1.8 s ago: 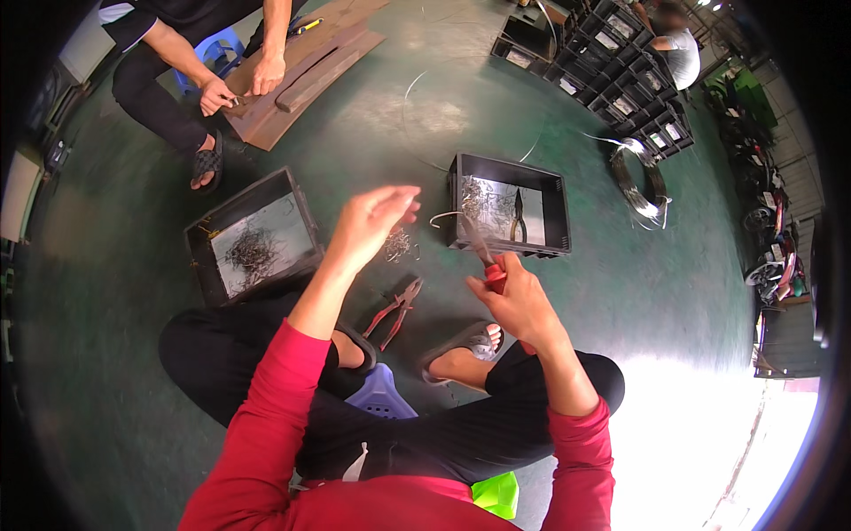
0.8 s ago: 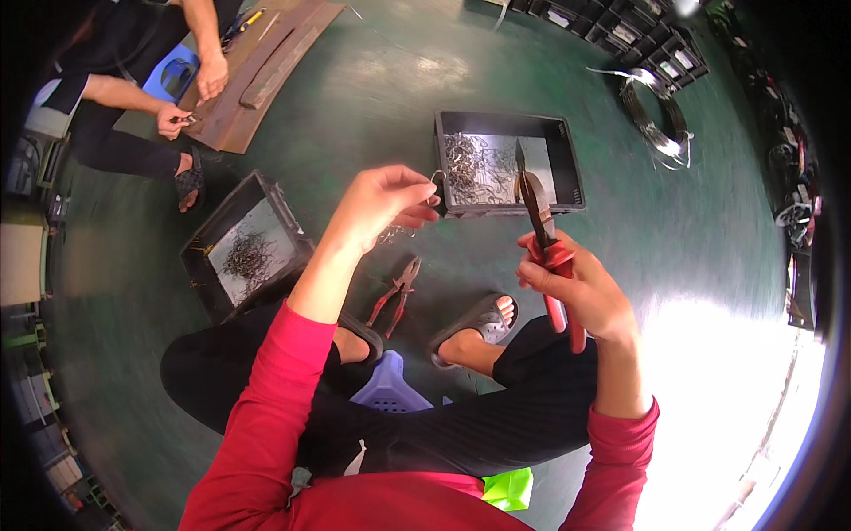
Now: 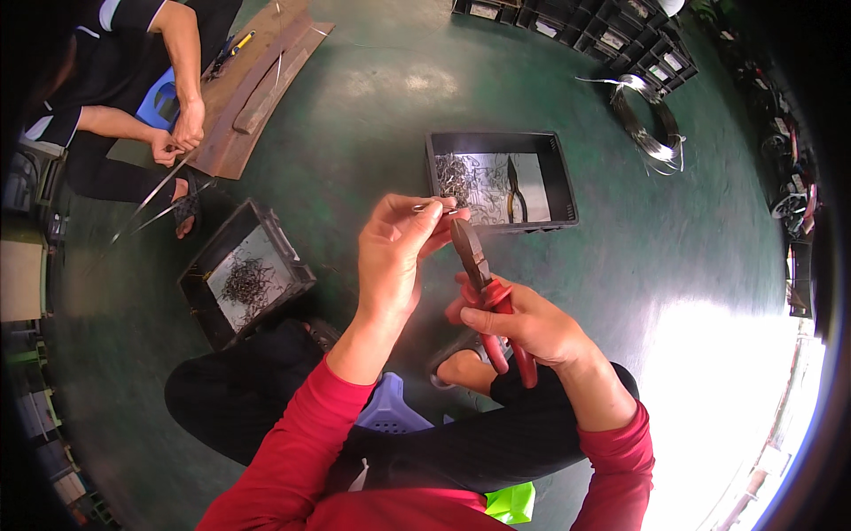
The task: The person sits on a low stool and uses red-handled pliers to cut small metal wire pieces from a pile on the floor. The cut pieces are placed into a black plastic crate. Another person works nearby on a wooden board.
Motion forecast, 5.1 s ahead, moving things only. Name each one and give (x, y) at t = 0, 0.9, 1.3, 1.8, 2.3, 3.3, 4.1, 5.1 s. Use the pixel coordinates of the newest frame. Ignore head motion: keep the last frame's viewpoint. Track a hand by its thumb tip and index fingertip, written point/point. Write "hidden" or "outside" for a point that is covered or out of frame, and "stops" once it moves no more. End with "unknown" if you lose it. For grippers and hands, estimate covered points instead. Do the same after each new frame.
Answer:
red-handled pliers: (488, 293) (499, 301) (484, 306) (483, 310) (483, 310) (506, 340) (510, 325) (433, 337)
small curved wire piece: (437, 208) (439, 229) (437, 260) (439, 265) (442, 267) hidden hidden hidden
left hand: (432, 204)/(432, 203) (427, 238)/(429, 220) (440, 294)/(437, 255) (440, 291)/(432, 266) (438, 292)/(428, 274) (461, 154)/(455, 134) (412, 244)/(411, 240) (351, 272)/(344, 269)
right hand: (465, 312)/(458, 304) (471, 312)/(479, 306) (457, 324)/(474, 304) (455, 317)/(469, 300) (457, 311)/(470, 296) (520, 352)/(510, 320) (522, 334)/(515, 299) (409, 358)/(403, 348)

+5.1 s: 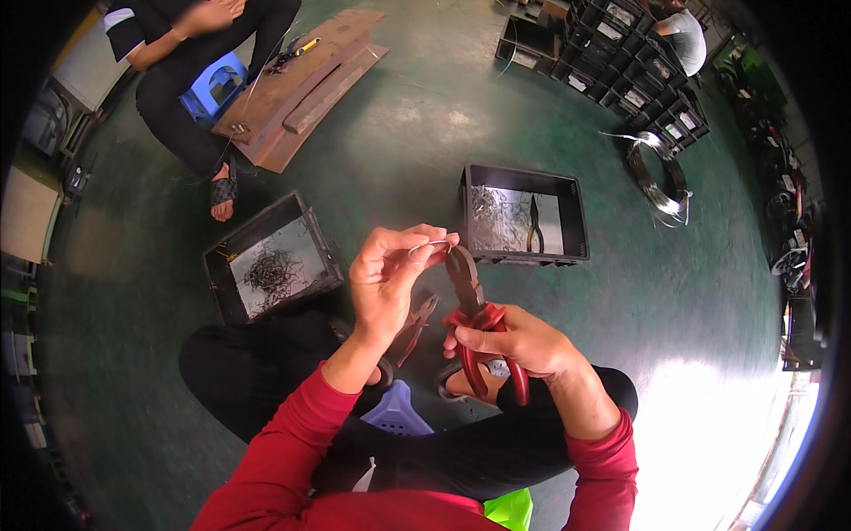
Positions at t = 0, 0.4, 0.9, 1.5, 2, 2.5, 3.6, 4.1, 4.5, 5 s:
red-handled pliers: (477, 319) (477, 318) (524, 284) (534, 282) (469, 298) (466, 295) (490, 292) (505, 294) (515, 309) (503, 316)
red-and-black-handled pliers: (415, 327) (415, 327) (415, 327) (416, 307) (400, 274) (401, 278) (407, 294) (424, 291) (418, 312) (390, 331)
small curved wire piece: (427, 243) (426, 245) hidden hidden (448, 221) (447, 220) (452, 229) (462, 247) (469, 259) (453, 277)
left hand: (424, 247)/(421, 243) (425, 246)/(427, 240) (429, 291)/(408, 267) (423, 320)/(425, 308) (408, 306)/(406, 299) (407, 309)/(400, 296) (409, 337)/(411, 324) (422, 325)/(418, 309) (429, 292)/(418, 279) (442, 276)/(450, 274)
right hand: (457, 332)/(445, 330) (456, 330)/(448, 332) (499, 284)/(502, 295) (508, 277)/(512, 291) (443, 293)/(458, 303) (441, 291)/(460, 302) (477, 291)/(499, 283) (482, 292)/(499, 298) (494, 318)/(514, 316) (485, 331)/(501, 317)

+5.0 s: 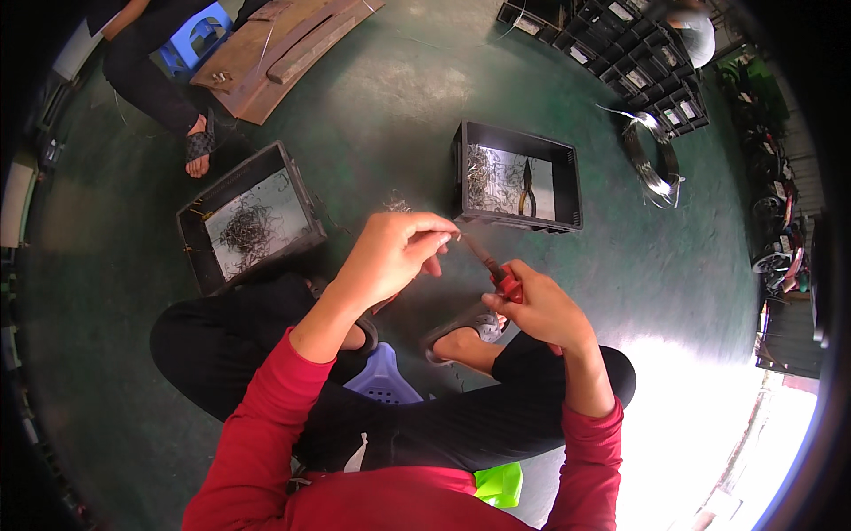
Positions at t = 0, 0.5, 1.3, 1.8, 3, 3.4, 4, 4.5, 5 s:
red-handled pliers: (505, 280) (494, 293) (504, 297) (503, 294) (457, 297) (477, 281) (481, 285) (485, 290) (497, 292)
small curved wire piece: (455, 236) (451, 237) (467, 255) (471, 254) (410, 214) (419, 209) (441, 231) (446, 235) (461, 251)
left hand: (446, 235)/(454, 232) (442, 241)/(460, 236) (450, 264)/(469, 258) (446, 265)/(467, 255) (404, 210)/(429, 199) (404, 197)/(423, 161) (429, 233)/(452, 230) (433, 236)/(458, 239) (439, 256)/(458, 247)
right hand: (487, 296)/(502, 281) (473, 313)/(477, 300) (476, 313)/(486, 300) (476, 298)/(491, 286) (431, 312)/(430, 301) (451, 295)/(462, 286) (456, 301)/(462, 290) (459, 307)/(466, 294) (465, 302)/(481, 292)

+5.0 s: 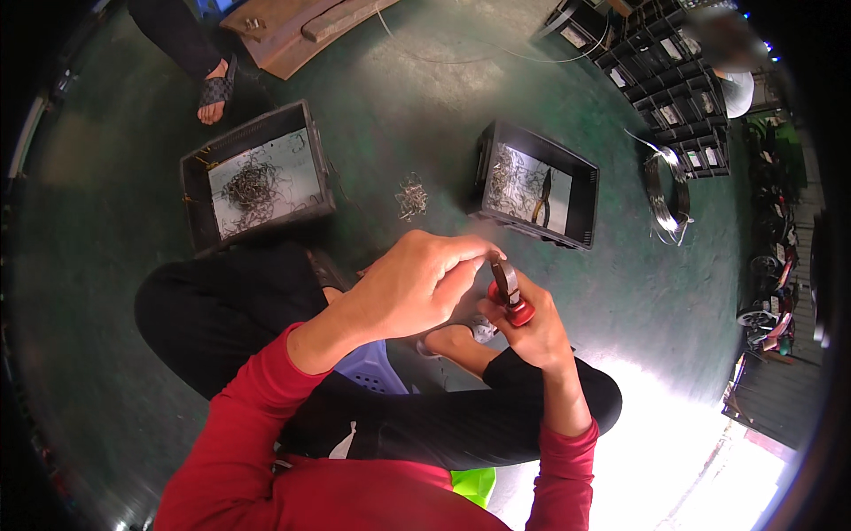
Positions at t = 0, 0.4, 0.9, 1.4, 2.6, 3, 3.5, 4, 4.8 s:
red-handled pliers: (515, 304) (519, 294) (508, 305) (512, 303) (584, 303) (606, 326) (597, 321) (589, 322) (534, 287)
small curved wire piece: (491, 258) (491, 237) (480, 256) (487, 256) (477, 225) hidden hidden hidden hidden
small curved wire piece: hidden hidden hidden hidden hidden hidden hidden (395, 187) (449, 168)
left hand: (474, 261)/(492, 255) (472, 252)/(491, 235) (462, 264)/(491, 263) (469, 261)/(494, 262) (480, 238)/(492, 220) (457, 145)/(460, 142) (406, 182)/(412, 181) (388, 192)/(386, 189) (439, 183)/(440, 176)
right hand: (481, 308)/(499, 301) (488, 301)/(503, 294) (479, 317)/(492, 306) (482, 303)/(502, 299) (564, 311)/(576, 300) (594, 323)/(606, 315) (586, 322)/(598, 308) (579, 322)/(592, 308) (513, 296)/(525, 284)

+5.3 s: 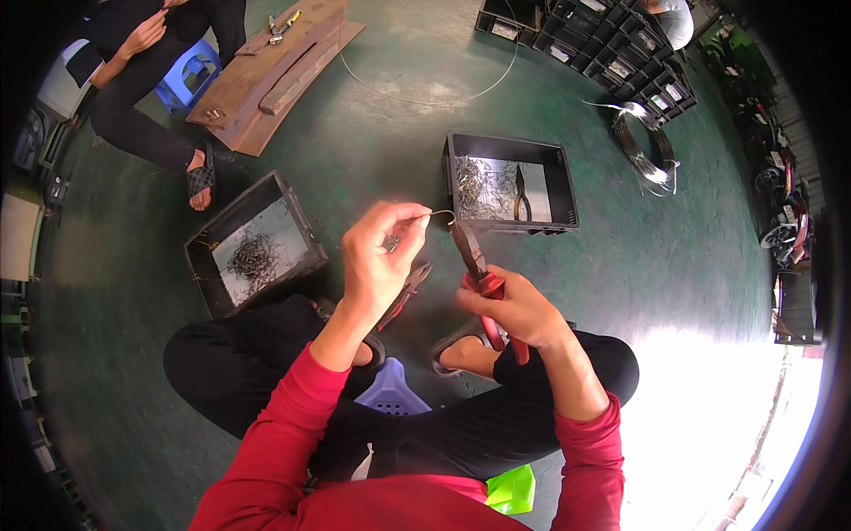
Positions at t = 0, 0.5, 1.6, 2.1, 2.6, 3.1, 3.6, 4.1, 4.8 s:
red-and-black-handled pliers: (406, 292) (406, 292) (395, 300) (414, 259) (415, 256) (418, 262) (418, 260) (420, 263) (425, 268)
small curved wire piece: (443, 212) (442, 214) hidden (467, 208) (459, 211) (458, 216) (459, 210) (460, 212) (462, 218)
left hand: (421, 222)/(422, 210) (417, 219)/(423, 208) (396, 314)/(388, 297) (418, 283)/(416, 281) (417, 285)/(414, 268) (425, 292)/(415, 285) (425, 289)/(419, 278) (425, 293)/(419, 274) (428, 301)/(419, 284)
right hand: (464, 298)/(470, 295) (457, 296)/(465, 298) (482, 263)/(477, 278) (455, 271)/(463, 294) (449, 273)/(456, 296) (453, 277)/(462, 299) (455, 270)/(466, 295) (454, 274)/(468, 300) (465, 278)/(483, 287)

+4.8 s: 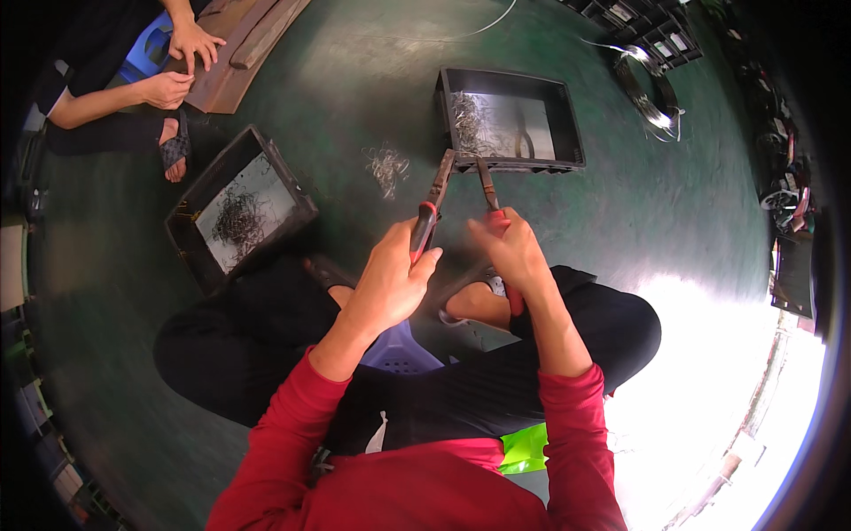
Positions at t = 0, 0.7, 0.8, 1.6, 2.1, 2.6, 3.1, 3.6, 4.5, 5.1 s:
red-handled pliers: (499, 223) (519, 217) (520, 216) (520, 217) (512, 239) (497, 257) (484, 244) (483, 248) (476, 256) (479, 257)
red-and-black-handled pliers: (428, 214) (426, 222) (427, 222) (415, 218) (397, 250) stops
small curved wire piece: (465, 155) (472, 163) (473, 163) (466, 165) (461, 167) (454, 159) (433, 144) (429, 167) (432, 198) (433, 200)
left hand: (433, 250)/(422, 232) (436, 261)/(429, 247) (437, 262)/(430, 248) (424, 245)/(409, 219) (423, 167)/(425, 150) (436, 147)/(443, 139) (422, 147)/(421, 145) (420, 174)/(432, 165) (425, 196)/(441, 194) (427, 199)/(442, 199)
right hand: (472, 222)/(491, 231) (512, 231)/(528, 212) (516, 227)/(533, 209) (496, 218)/(501, 234) (499, 237)/(491, 260) (493, 263)/(457, 271) (459, 250)/(453, 234) (459, 257)/(460, 238) (452, 270)/(454, 250) (455, 273)/(458, 258)

